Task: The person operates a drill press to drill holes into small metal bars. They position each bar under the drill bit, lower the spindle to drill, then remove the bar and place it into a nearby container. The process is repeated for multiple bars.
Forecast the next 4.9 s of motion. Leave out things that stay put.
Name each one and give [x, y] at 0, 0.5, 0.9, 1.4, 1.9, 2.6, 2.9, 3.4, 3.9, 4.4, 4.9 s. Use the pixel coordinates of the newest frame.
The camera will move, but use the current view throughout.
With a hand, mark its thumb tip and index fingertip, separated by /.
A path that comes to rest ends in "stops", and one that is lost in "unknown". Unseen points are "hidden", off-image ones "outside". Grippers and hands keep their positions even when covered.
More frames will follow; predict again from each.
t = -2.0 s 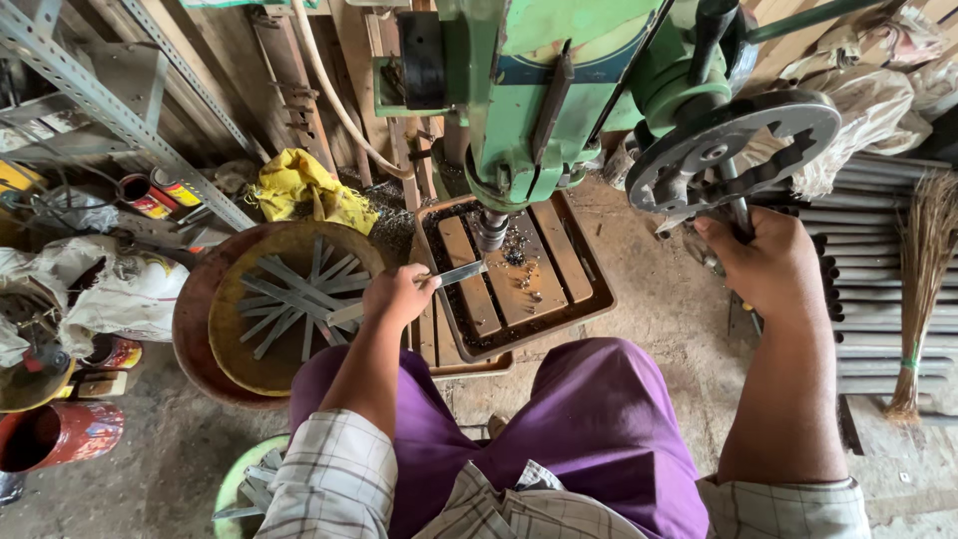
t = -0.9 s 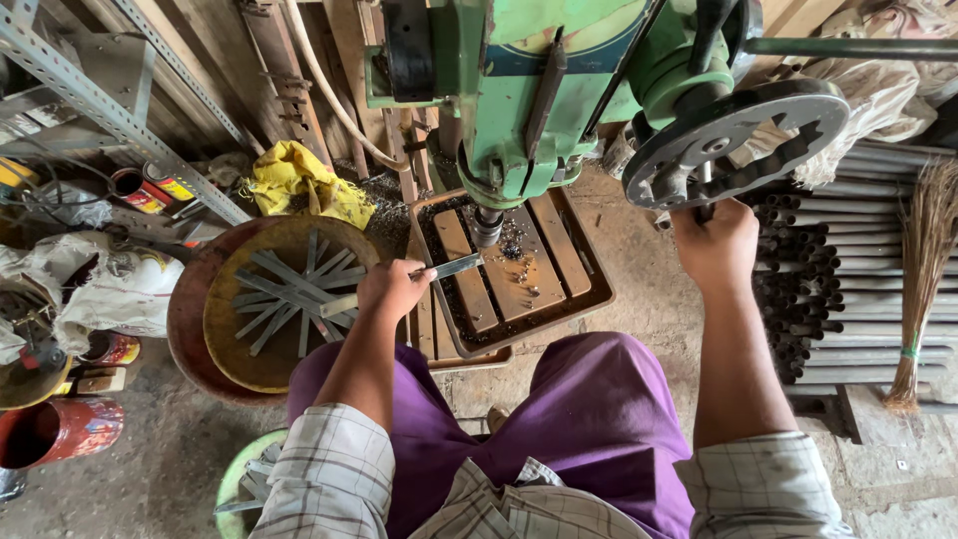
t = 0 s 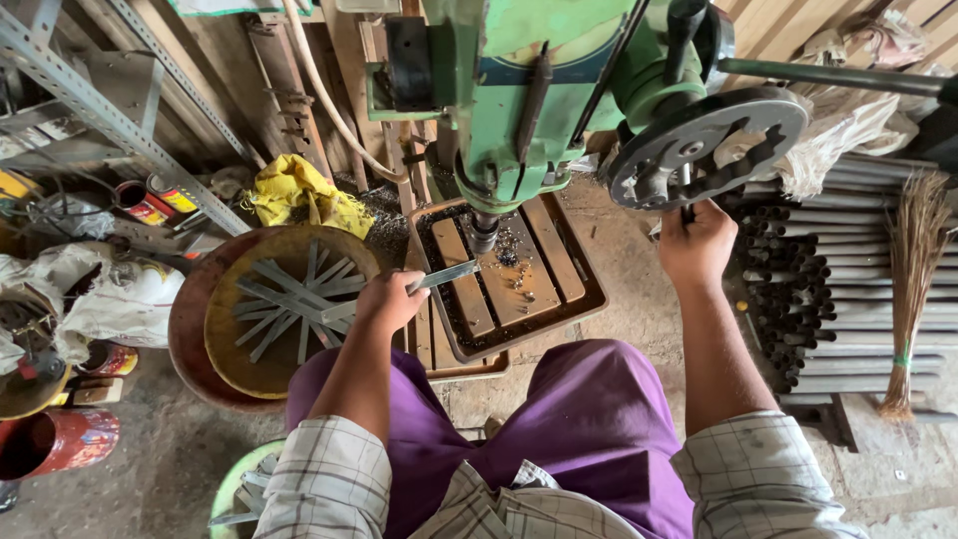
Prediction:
drill press feed handle: [686, 186] [690, 184] [688, 185] [715, 184] [698, 141] stops
flat metal bar: [400, 290] [401, 289] [399, 286] [399, 286] [307, 310] hidden hidden hidden hidden hidden hidden
flat metal bar: hidden hidden hidden hidden hidden hidden hidden hidden [272, 277] [395, 286] [398, 285]
left hand: [425, 291]/[415, 297] [427, 290]/[419, 288] [426, 287]/[422, 273] [423, 288]/[421, 276] [329, 302]/[317, 293] [211, 411]/[207, 413] [307, 294]/[292, 312] [307, 290]/[287, 295] [293, 289]/[272, 284] [415, 289]/[422, 272] [421, 288]/[423, 272]
right hand: [670, 196]/[679, 223] [671, 195]/[680, 222] [669, 192]/[678, 222] [710, 212]/[729, 213] [611, 272]/[666, 245] [305, 332]/[305, 287] [314, 326]/[308, 293] [319, 334]/[310, 303] [327, 322]/[319, 295] [516, 282]/[500, 281] [812, 163]/[813, 138]

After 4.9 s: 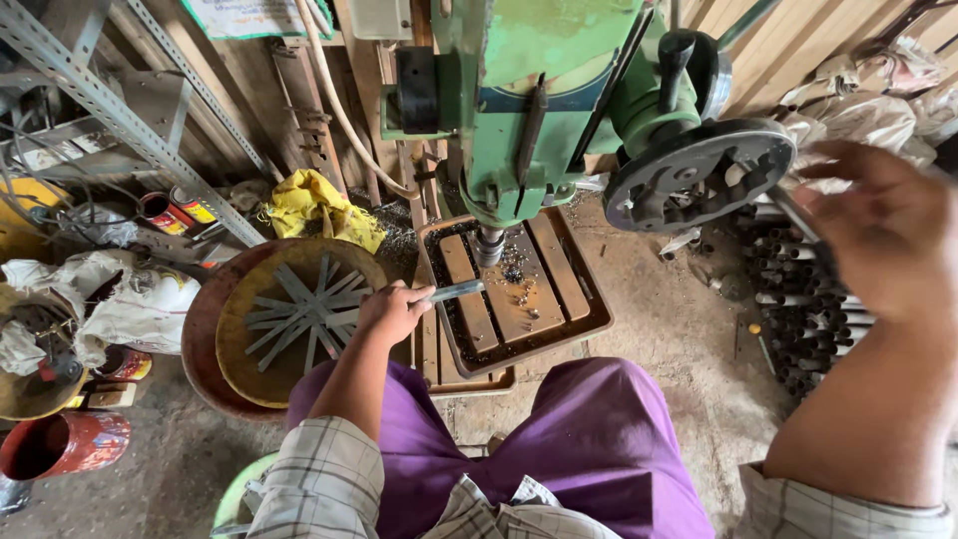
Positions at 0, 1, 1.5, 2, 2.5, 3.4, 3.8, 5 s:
drill press feed handle: [793, 213] [708, 212] [696, 209] [692, 206] [689, 203] [684, 208] [726, 208] [719, 208]
flat metal bar: [407, 301] [408, 300] [410, 299] [410, 302] [409, 303] [406, 304] [420, 318] [399, 307]
left hand: [429, 304]/[433, 289] [433, 299]/[437, 288] [435, 300]/[437, 288] [435, 304]/[436, 290] [434, 304]/[435, 290] [430, 301]/[436, 289] [426, 324]/[439, 312] [434, 292]/[411, 296]
right hand: [816, 192]/[817, 168] [683, 235]/[692, 252] [682, 227]/[695, 248] [680, 220]/[686, 230] [680, 221]/[681, 223] [669, 224]/[675, 221] [714, 236]/[718, 236] [701, 236]/[703, 239]

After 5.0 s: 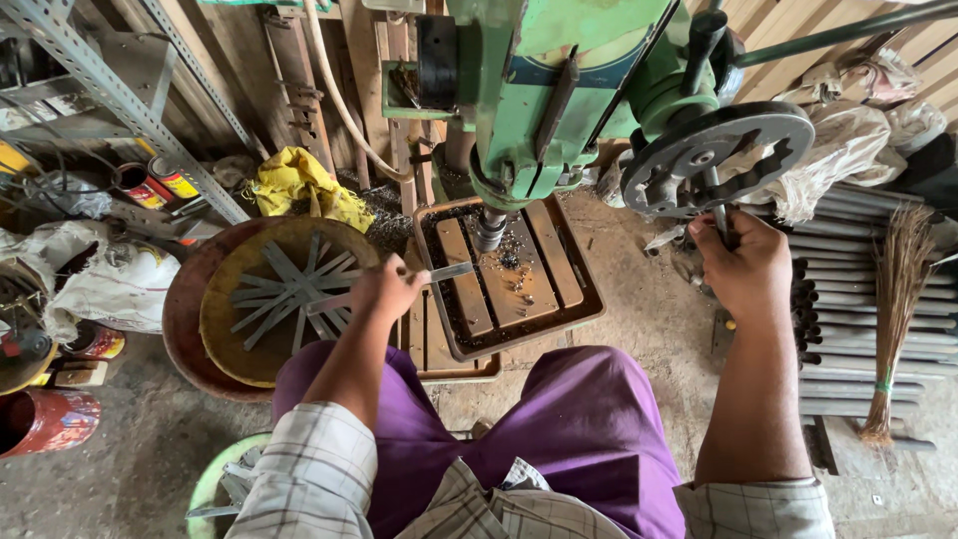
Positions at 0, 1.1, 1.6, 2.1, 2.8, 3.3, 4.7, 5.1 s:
drill press feed handle: [716, 198] [702, 203] [687, 198] [688, 198] [681, 202] [816, 183] stops
left hand: [427, 274]/[403, 277] [441, 280]/[426, 284] [434, 281]/[424, 280] [431, 285]/[425, 280] [433, 283]/[427, 282] [404, 275]/[394, 270] [328, 295]/[301, 285] [325, 293]/[302, 284]
right hand: [696, 225]/[697, 229] [684, 222]/[685, 237] [676, 216]/[677, 223] [674, 211]/[679, 224] [667, 212]/[668, 216] [815, 234]/[829, 228] [319, 307]/[318, 293] [320, 311]/[316, 296]

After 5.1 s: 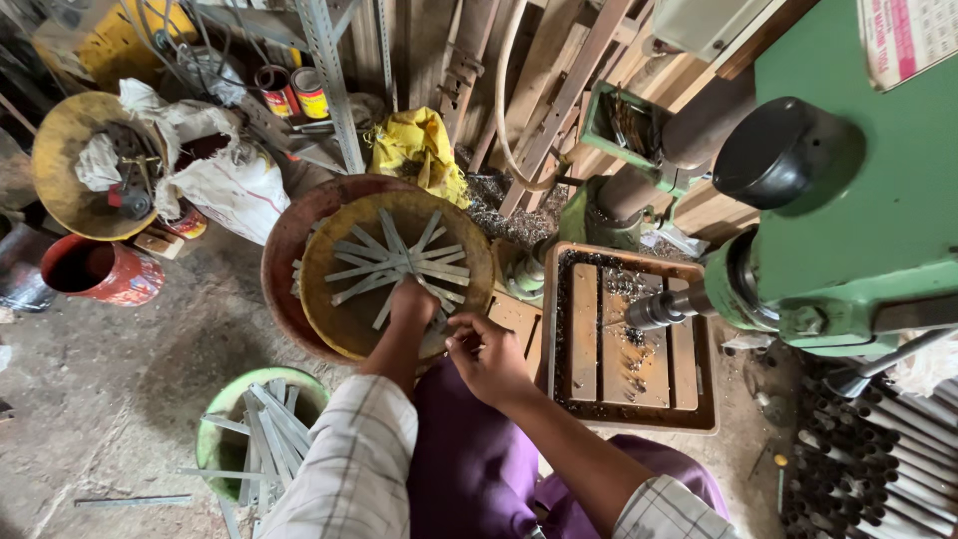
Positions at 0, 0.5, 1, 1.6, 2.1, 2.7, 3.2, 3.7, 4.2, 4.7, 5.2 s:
drill press feed handle: [898, 356] [898, 356] [898, 356] outside outside [957, 423] [940, 415] [931, 404] [926, 407] [901, 398] outside
flat metal bar: hidden [479, 260] [516, 332] [531, 333] [532, 334] [532, 334] [527, 336] [530, 333] [530, 335] [529, 331] [525, 339]
left hand: [431, 296]/[411, 276] [479, 262]/[470, 272] [551, 336]/[514, 329] [559, 338]/[522, 330] [563, 338]/[524, 332] [562, 340]/[523, 329] [557, 353]/[548, 343] [553, 345]/[550, 337] [555, 345]/[548, 341] [553, 346]/[548, 337] [546, 359]/[543, 352]
right hand: [451, 344]/[451, 325] [506, 376]/[505, 357] outside outside [930, 444]/[911, 453] [923, 434]/[901, 440] [910, 420]/[891, 456] [914, 412]/[903, 448] [911, 411]/[893, 438] [878, 399]/[861, 421] outside

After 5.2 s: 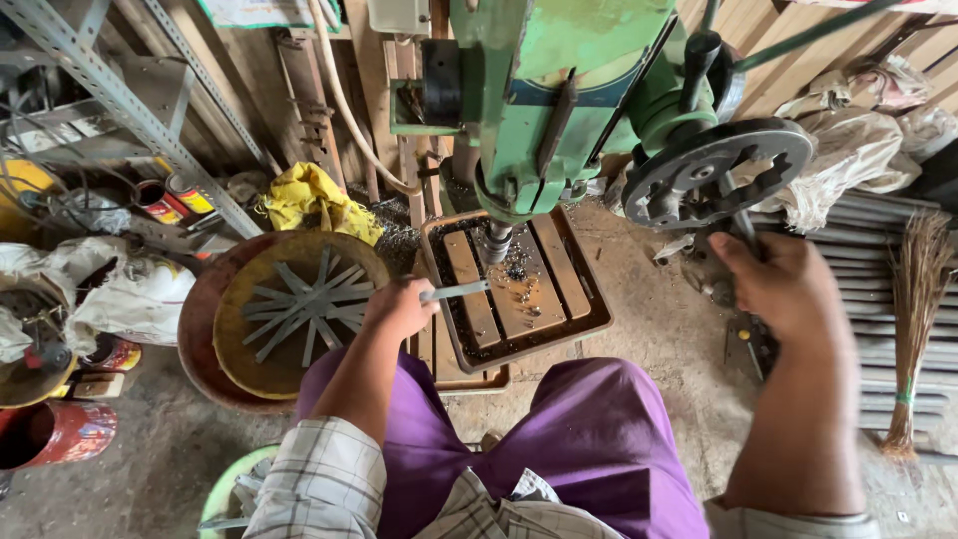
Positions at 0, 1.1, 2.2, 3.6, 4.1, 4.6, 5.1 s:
drill press feed handle: [735, 207] [725, 210] [717, 212] [690, 206] [689, 208] [686, 204] [820, 194]
flat metal bar: [409, 299] [413, 304] [412, 301] [410, 300] [410, 298] [409, 300] [377, 304]
left hand: [432, 307]/[429, 304] [439, 295]/[426, 299] [439, 295]/[436, 288] [438, 298]/[435, 293] [438, 296]/[436, 294] [436, 296]/[434, 296] [397, 297]/[391, 297]
right hand: [719, 247]/[724, 271] [697, 243]/[718, 274] [685, 237]/[705, 270] [673, 217]/[675, 242] [670, 217]/[673, 229] [660, 214]/[674, 221] [710, 274]/[746, 256]

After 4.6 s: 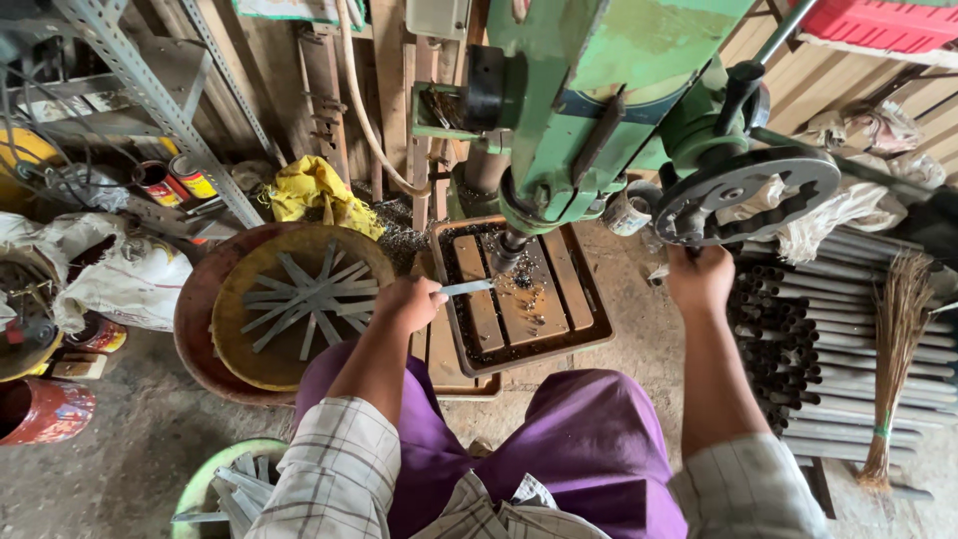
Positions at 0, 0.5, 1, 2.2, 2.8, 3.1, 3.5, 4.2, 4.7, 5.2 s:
drill press feed handle: [696, 228] [843, 224] [843, 224] [843, 224] [843, 224] [824, 229] [811, 228] [816, 235] [817, 228] [812, 225]
flat metal bar: [415, 298] [383, 300] [192, 470] hidden hidden hidden hidden hidden hidden hidden
flat metal bar: hidden hidden hidden [343, 298] [417, 294] [421, 303] [435, 309] [422, 277] [429, 284] [416, 301]
left hand: [443, 297]/[439, 297] [404, 295]/[398, 294] [209, 463]/[184, 466] [328, 321]/[322, 308] [432, 288]/[414, 295] [429, 293]/[413, 306] [446, 302]/[429, 308] [432, 267]/[417, 290] [447, 281]/[435, 285] [426, 303]/[430, 304]
right hand: [669, 235]/[682, 243] [730, 292]/[766, 278] [308, 327]/[308, 294] [376, 307]/[375, 294] [812, 305]/[811, 290] [857, 262]/[868, 256] [852, 247]/[857, 238] [856, 228]/[867, 228] [848, 222]/[858, 224] [844, 224]/[851, 222]

